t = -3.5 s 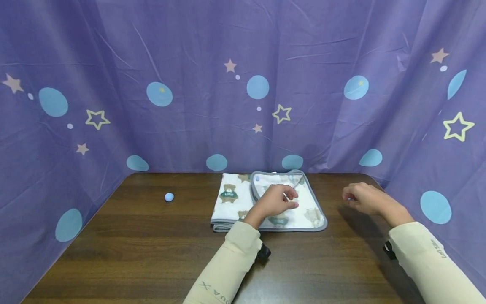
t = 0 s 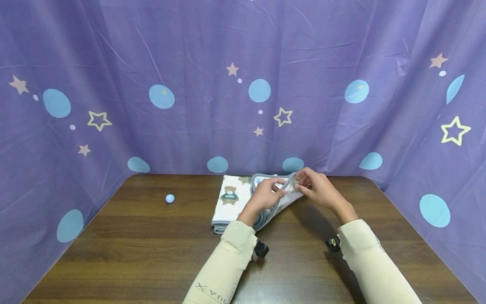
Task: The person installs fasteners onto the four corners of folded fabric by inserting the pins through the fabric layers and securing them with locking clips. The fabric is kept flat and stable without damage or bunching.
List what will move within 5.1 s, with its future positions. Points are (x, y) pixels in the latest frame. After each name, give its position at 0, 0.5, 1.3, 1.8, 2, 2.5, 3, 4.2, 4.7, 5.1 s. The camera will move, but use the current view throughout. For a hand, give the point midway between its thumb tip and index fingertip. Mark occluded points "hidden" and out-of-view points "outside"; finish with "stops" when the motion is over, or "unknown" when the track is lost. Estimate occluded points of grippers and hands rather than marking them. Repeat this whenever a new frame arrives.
left hand: (281, 188) (281, 188) (280, 189) (281, 189) (281, 189) (285, 193) (284, 192) (234, 186) (205, 186) (184, 187)

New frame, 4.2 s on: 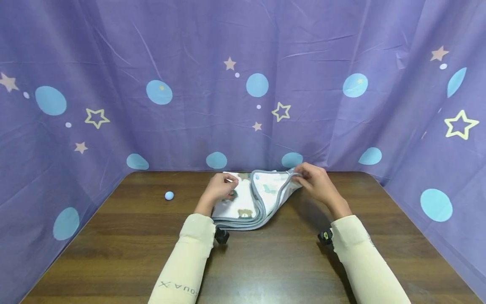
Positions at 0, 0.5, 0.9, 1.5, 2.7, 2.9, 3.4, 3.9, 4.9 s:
round light blue fastener: (169, 195) (169, 195) (170, 196) (170, 196) (175, 195) (180, 190) (204, 180) (233, 175) (276, 168)
left hand: (233, 183) (203, 183) (182, 184) (164, 190) (170, 191) (175, 187) (199, 178) (228, 174) (272, 167)

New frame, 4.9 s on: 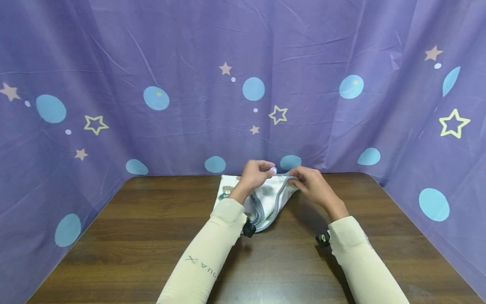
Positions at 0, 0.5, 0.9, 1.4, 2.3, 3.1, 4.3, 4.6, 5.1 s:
round light blue fastener: (273, 171) (279, 174) (280, 174) (283, 178) (288, 181) (300, 196) (310, 219) stops
left hand: (270, 169) (275, 172) (276, 173) (279, 176) (268, 179) (217, 202) (214, 210) stops
right hand: (284, 181) (283, 182) (282, 182) (283, 181) (289, 188) (307, 202) (319, 223) (311, 213) (285, 197)

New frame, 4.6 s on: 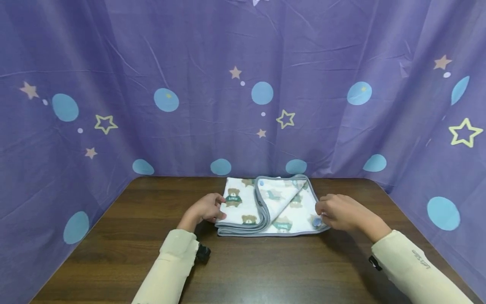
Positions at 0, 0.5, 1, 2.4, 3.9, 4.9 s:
right hand: (317, 217) (291, 200) (262, 185) (251, 191) (263, 187) (295, 199)

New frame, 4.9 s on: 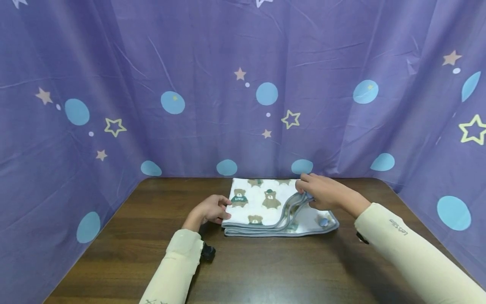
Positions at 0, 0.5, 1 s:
right hand: (301, 199) (312, 212) (318, 222)

